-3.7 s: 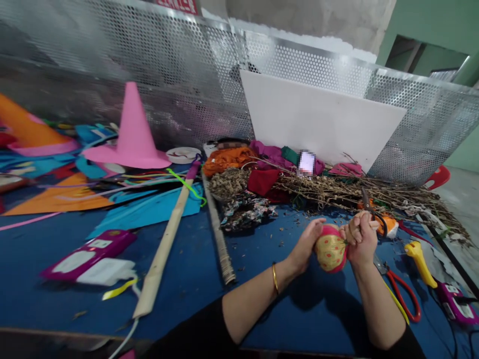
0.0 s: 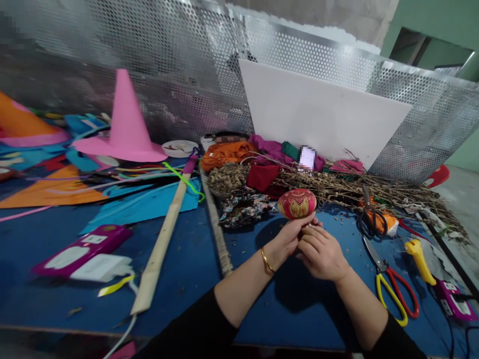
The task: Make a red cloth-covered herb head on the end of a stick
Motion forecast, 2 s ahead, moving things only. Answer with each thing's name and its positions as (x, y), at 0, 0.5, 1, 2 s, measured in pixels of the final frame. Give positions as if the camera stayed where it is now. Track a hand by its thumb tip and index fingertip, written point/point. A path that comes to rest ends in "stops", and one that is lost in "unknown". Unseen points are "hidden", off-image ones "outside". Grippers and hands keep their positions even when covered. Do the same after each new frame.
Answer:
red and yellow patterned cloth with pale reverse: (297, 204) (326, 232) (321, 229) (327, 243)
left hand: (318, 215)/(314, 222) (332, 248)/(329, 239) (316, 239)/(311, 241) (321, 242)/(312, 244)
right hand: (303, 254)/(295, 247) (323, 248)/(330, 204) (315, 238)/(322, 211) (320, 231)/(320, 229)

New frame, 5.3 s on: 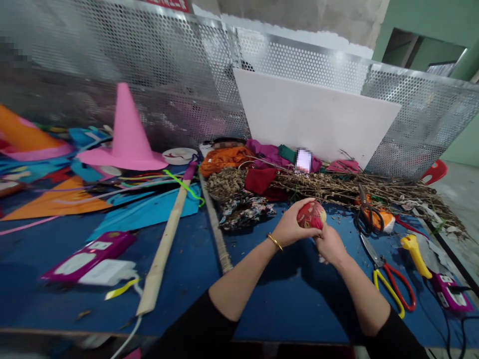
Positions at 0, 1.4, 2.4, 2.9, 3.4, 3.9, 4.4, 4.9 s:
red and yellow patterned cloth with pale reverse: (311, 216) (327, 206) (340, 203) (349, 201) (358, 198) (345, 206) (328, 259) (355, 252)
dark red cloth: (261, 181) (265, 175) (295, 184) (370, 269) (320, 269) (317, 263) (310, 257) (304, 281)
left hand: (320, 233)/(314, 199) (274, 188)/(263, 175) (320, 129)/(317, 136) (339, 175)/(338, 177) (290, 197)/(289, 199) (272, 245)/(271, 245) (295, 279)/(293, 278) (256, 275)/(251, 281)
right hand: (315, 236)/(313, 225) (333, 210)/(328, 218) (349, 204)/(339, 215) unknown

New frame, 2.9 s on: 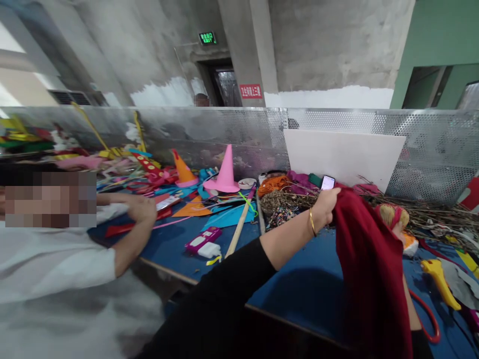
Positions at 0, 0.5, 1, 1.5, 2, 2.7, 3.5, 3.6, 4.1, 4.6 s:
red and yellow patterned cloth with pale reverse: (363, 217) (371, 215) (359, 222) (341, 266) (370, 266) (389, 271) (368, 281) (367, 279) (367, 273) (325, 249)
dark red cloth: (370, 269) (338, 281) (333, 271) (327, 265) (319, 279) (323, 275) (321, 280) (319, 278) (319, 268) (320, 275)
left hand: (345, 192)/(344, 193) (314, 213)/(314, 215) (298, 249)/(297, 249) (313, 280)/(313, 280) (285, 265)/(281, 272) (322, 266)/(329, 264) (332, 218)/(333, 218) (332, 225)/(336, 220) (336, 310)/(344, 274) (328, 271)/(331, 232)

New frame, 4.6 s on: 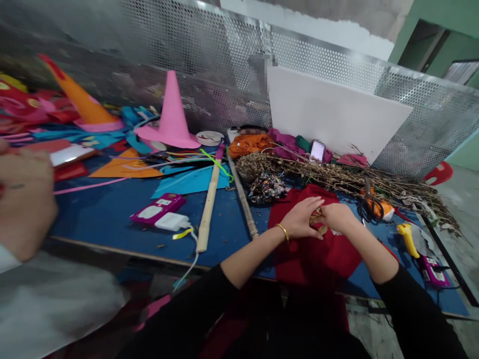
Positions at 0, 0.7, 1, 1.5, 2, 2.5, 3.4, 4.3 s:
red and yellow patterned cloth with pale reverse: (318, 218) (317, 215) (316, 210) (314, 216) (308, 217) (308, 219) (303, 229) (304, 235)
left hand: (322, 238)/(325, 203) (318, 219)/(316, 204) (311, 201)/(316, 200) (296, 189)/(300, 191) (314, 217)/(303, 205) (299, 208)/(304, 213) (298, 211)/(298, 216) (288, 210)/(286, 212)
right hand: (315, 219)/(322, 217) (328, 212)/(327, 210) (330, 209)/(330, 205) (336, 230)/(335, 217) (316, 246)/(318, 227) (323, 223)/(324, 211) (307, 221)/(307, 210) (307, 229)/(312, 201)

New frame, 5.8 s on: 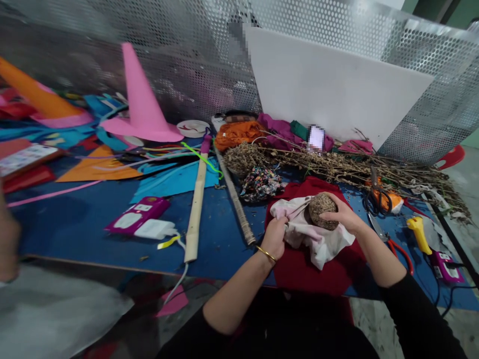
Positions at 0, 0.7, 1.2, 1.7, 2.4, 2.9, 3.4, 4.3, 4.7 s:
red and yellow patterned cloth with pale reverse: (311, 234) (309, 231) (297, 222) (283, 182) (321, 173) (323, 178) (320, 187) (280, 154) (282, 171)
ball of dried herbs: (323, 210) (329, 207) (335, 208) (328, 209) (313, 214) (321, 219) stops
left hand: (292, 218)/(292, 218) (286, 210)/(289, 206) (278, 196)/(279, 195) (276, 161)/(278, 159) (323, 166)/(315, 173) (316, 165)/(317, 171) (326, 195)/(330, 184) (276, 149)/(277, 144) (279, 175)/(282, 172)
right hand: (321, 216)/(321, 195) (337, 200)/(330, 196) (347, 200)/(341, 199) (324, 212)/(323, 193) (305, 227)/(320, 193) (338, 186)/(330, 186) (337, 185)/(330, 189) (337, 206)/(334, 204) (337, 206)/(333, 205)

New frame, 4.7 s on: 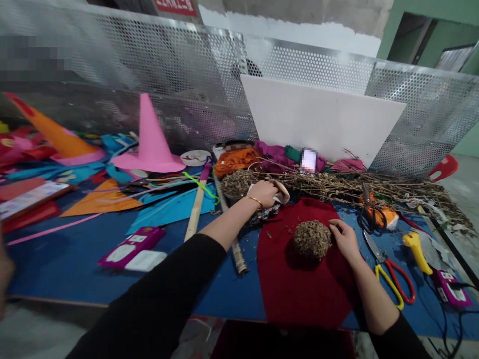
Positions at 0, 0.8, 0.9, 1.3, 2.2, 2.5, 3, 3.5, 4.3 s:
gray-brown stick: (226, 212) (226, 212) (226, 212) (226, 212) (226, 212) (226, 212) (201, 229) (218, 235) (389, 213)
left hand: (273, 197)/(276, 194) (311, 250)/(310, 226) (310, 250)/(312, 234) (308, 250)/(308, 238) (291, 242)/(287, 227) (246, 235)/(231, 243) (223, 241)/(227, 246) (262, 276)/(266, 274) (316, 253)/(314, 226)
right hand: (331, 226)/(327, 224) (314, 253)/(314, 225) (313, 253)/(312, 229) (313, 256)/(314, 233) (314, 257)/(316, 231) (316, 249)/(318, 226) (317, 250)/(319, 227) (321, 249)/(321, 229) (390, 195)/(379, 207)

